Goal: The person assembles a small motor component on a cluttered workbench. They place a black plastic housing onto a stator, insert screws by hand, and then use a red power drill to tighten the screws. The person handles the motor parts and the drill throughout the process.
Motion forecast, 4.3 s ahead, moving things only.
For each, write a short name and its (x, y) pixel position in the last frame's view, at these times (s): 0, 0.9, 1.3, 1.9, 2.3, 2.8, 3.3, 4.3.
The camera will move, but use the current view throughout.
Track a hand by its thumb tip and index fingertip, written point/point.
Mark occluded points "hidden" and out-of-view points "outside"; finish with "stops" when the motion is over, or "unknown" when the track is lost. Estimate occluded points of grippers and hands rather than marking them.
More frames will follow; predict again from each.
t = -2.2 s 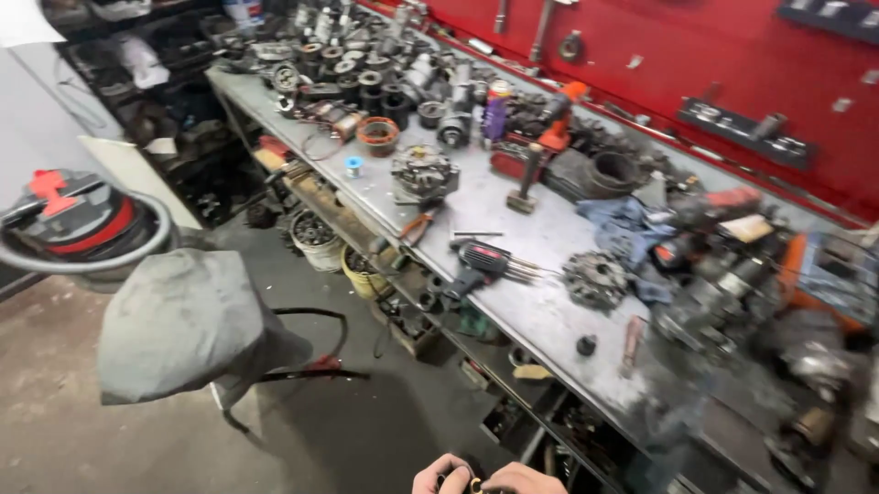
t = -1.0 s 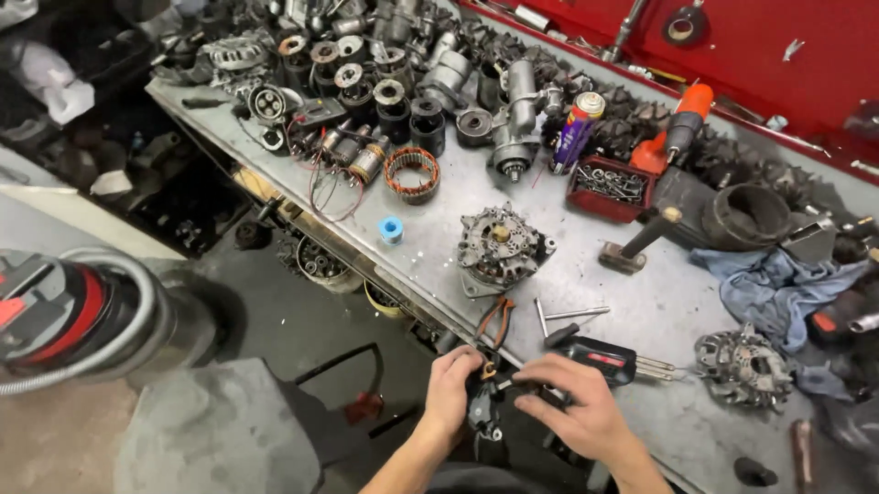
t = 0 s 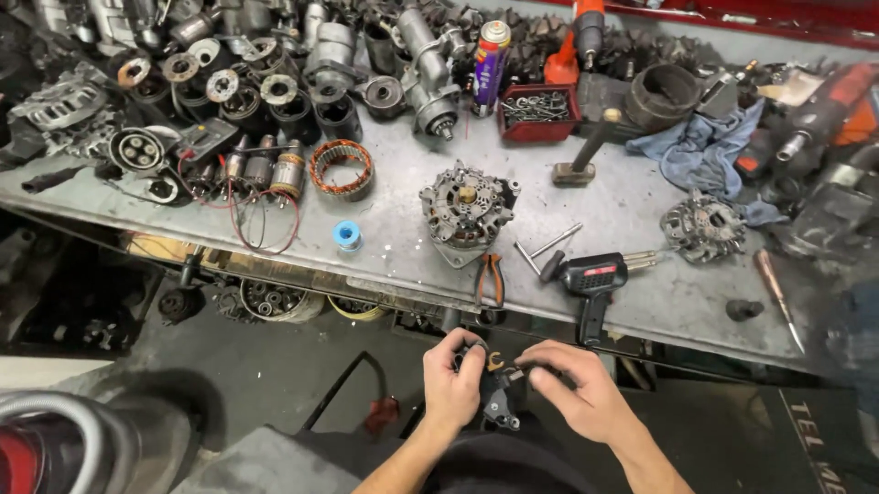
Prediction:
black plastic regulator housing: (496, 395) (493, 407) (485, 423) (497, 411) (517, 415) (513, 408) (521, 410) (505, 421)
left hand: (480, 346)/(483, 350) (469, 368)/(486, 379) (479, 374)/(494, 392) (475, 370)/(489, 384) (501, 386)/(511, 379) (495, 386)/(509, 388) (501, 394)/(510, 376) (466, 382)/(510, 385)
right hand: (529, 378)/(520, 364) (532, 394)/(522, 387) (516, 430)/(508, 397) (521, 407)/(514, 400) (536, 397)/(537, 381) (502, 455)/(533, 378) (509, 439)/(548, 377) (488, 443)/(522, 396)

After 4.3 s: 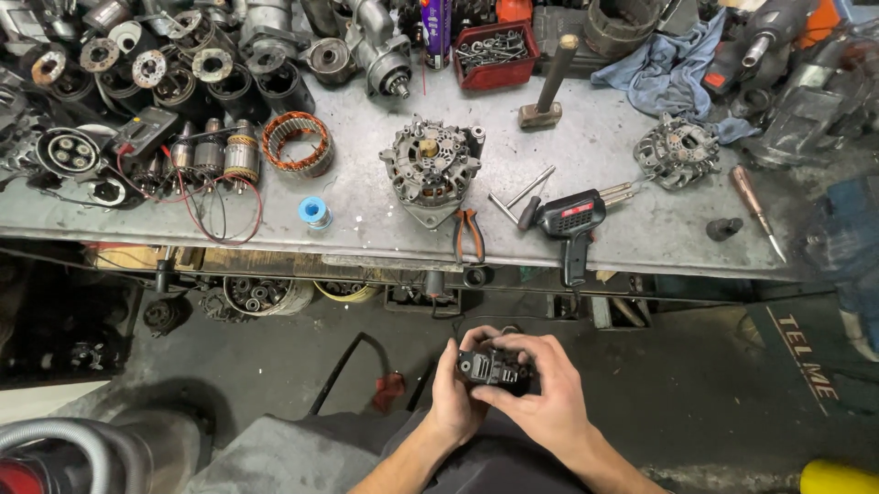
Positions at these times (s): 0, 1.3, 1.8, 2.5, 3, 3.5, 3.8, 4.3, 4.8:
black plastic regulator housing: (493, 369) (497, 336) (529, 274) (469, 275) (411, 184) (356, 198) (351, 198) (380, 161) (391, 157)
left hand: (450, 338)/(496, 334) (472, 300)/(507, 318) (499, 245)/(529, 237) (445, 238)/(491, 261) (379, 176)/(405, 176) (338, 215)/(360, 160) (331, 215)/(366, 160) (363, 171)/(373, 144) (371, 153)/(386, 130)
right hand: (478, 394)/(506, 341) (543, 330)/(547, 320) (556, 263)/(550, 251) (507, 267)/(495, 249) (439, 200)/(441, 176) (358, 229)/(386, 178) (347, 237)/(376, 188) (376, 183)/(404, 159) (380, 176)/(402, 164)

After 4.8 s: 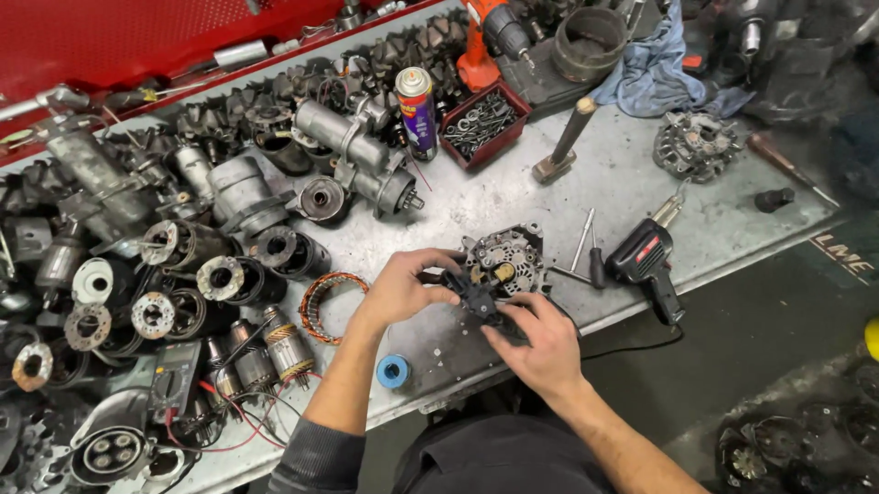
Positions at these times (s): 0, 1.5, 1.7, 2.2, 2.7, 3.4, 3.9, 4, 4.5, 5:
black plastic regulator housing: (482, 302) (505, 300) (507, 301) (513, 301) stops
wooden-handled hammer: (564, 144) (564, 144) (564, 144) (585, 136) (626, 119) (633, 115) stops
red bin of screws: (482, 125) (482, 125) (482, 125) (482, 125) (482, 125) (486, 126) (524, 173) stops
left hand: (456, 304)/(457, 272) (511, 319)/(505, 258) (516, 321)/(503, 262) (524, 320)/(502, 264) (525, 322)/(502, 267) (528, 318)/(502, 266) (527, 316)/(504, 260) stops
right hand: (485, 330)/(502, 307) (542, 310)/(530, 252) (555, 199)/(575, 162) (585, 117)/(610, 114) (622, 109)/(665, 98) (483, 172)/(490, 153) (556, 205)/(556, 191) (567, 212)/(564, 197) (541, 214)/(532, 199) (543, 196)/(543, 189)

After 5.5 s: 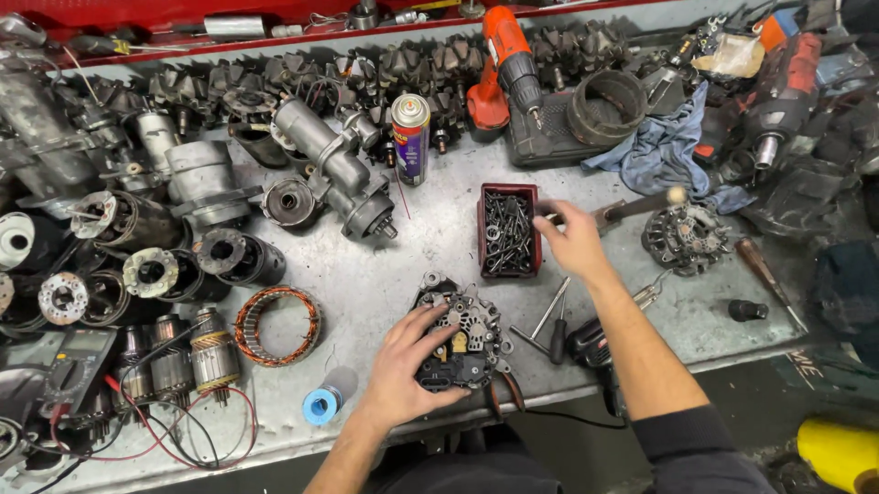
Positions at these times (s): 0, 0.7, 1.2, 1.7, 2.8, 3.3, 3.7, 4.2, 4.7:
small metal screw: hidden hidden (564, 247) (568, 305) (523, 342) (507, 334) (426, 353) hidden hidden
left hand: (461, 392)/(455, 328) (463, 392)/(455, 326) (460, 393)/(454, 327) (460, 392)/(455, 325) (462, 386)/(450, 324) (462, 387)/(414, 306) stops
right hand: (534, 226)/(537, 210) (512, 264)/(515, 259) (552, 250)/(546, 249) (574, 310)/(571, 288) (523, 351)/(521, 338) (515, 340)/(514, 330) (437, 362)/(428, 347) (432, 364)/(426, 352) (429, 367)/(423, 360)

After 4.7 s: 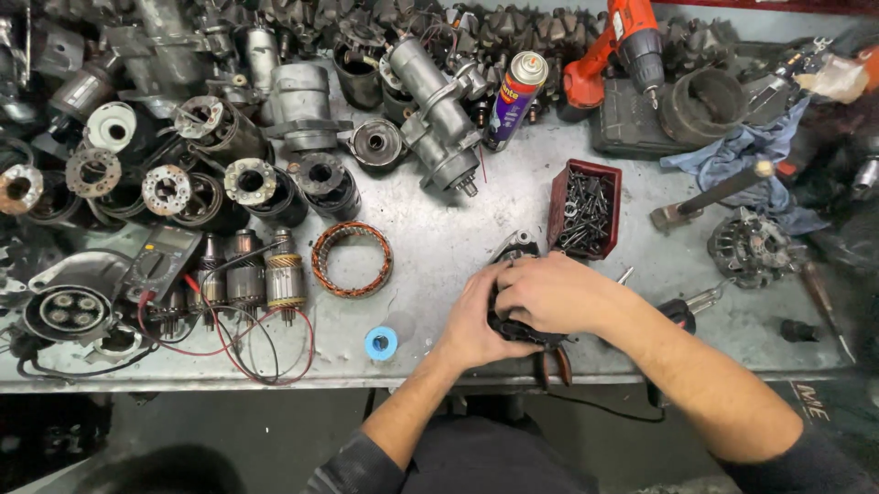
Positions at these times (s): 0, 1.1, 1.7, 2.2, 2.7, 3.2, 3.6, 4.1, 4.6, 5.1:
black plastic regulator housing: (526, 331) (544, 326) (539, 327) (531, 329) (536, 331) (534, 332) (531, 336) stops
left hand: (536, 345)/(509, 263) (497, 334)/(513, 322) (507, 328)/(518, 314) (505, 326)/(510, 311) (505, 335)/(518, 317) (501, 337)/(518, 320) (505, 337)/(515, 319) stops
right hand: (514, 320)/(508, 313) (554, 346)/(524, 276) (551, 348)/(531, 278) (525, 350)/(532, 278) (530, 350)/(534, 281) (533, 354)/(531, 282) (519, 357)/(530, 283) (524, 353)/(527, 291) stops

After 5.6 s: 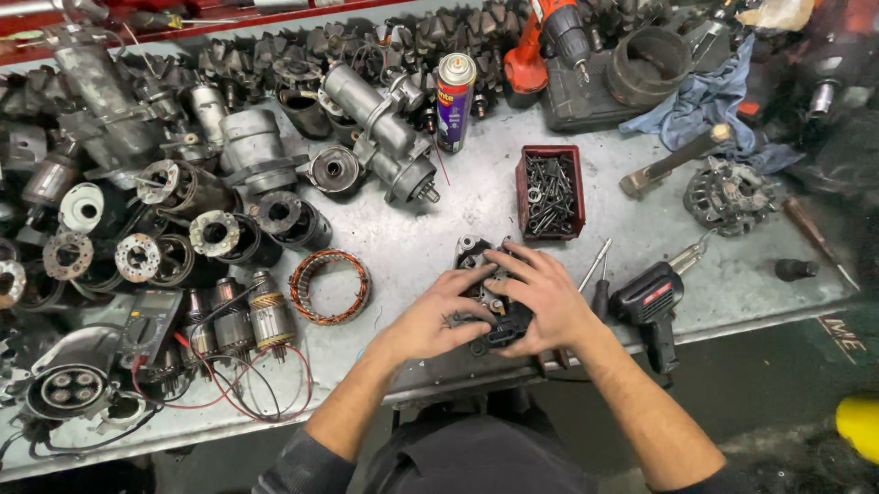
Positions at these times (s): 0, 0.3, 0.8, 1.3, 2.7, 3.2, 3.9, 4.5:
black plastic regulator housing: (504, 329) (505, 327) (504, 329) (504, 328) (505, 326) (491, 330) (474, 327) (469, 324)
left hand: (481, 333)/(489, 319) (482, 333)/(489, 313) (480, 333)/(487, 314) (478, 334)/(491, 316) (489, 353)/(490, 319) (489, 351)/(483, 312) (494, 349)/(478, 289) (490, 350)/(479, 275)
right hand: (504, 346)/(493, 285) (504, 347)/(493, 284) (501, 345)/(492, 285) (501, 344)/(492, 285) (503, 346)/(488, 276) (498, 327)/(494, 315) (497, 321)/(491, 309) (485, 310)/(478, 288)

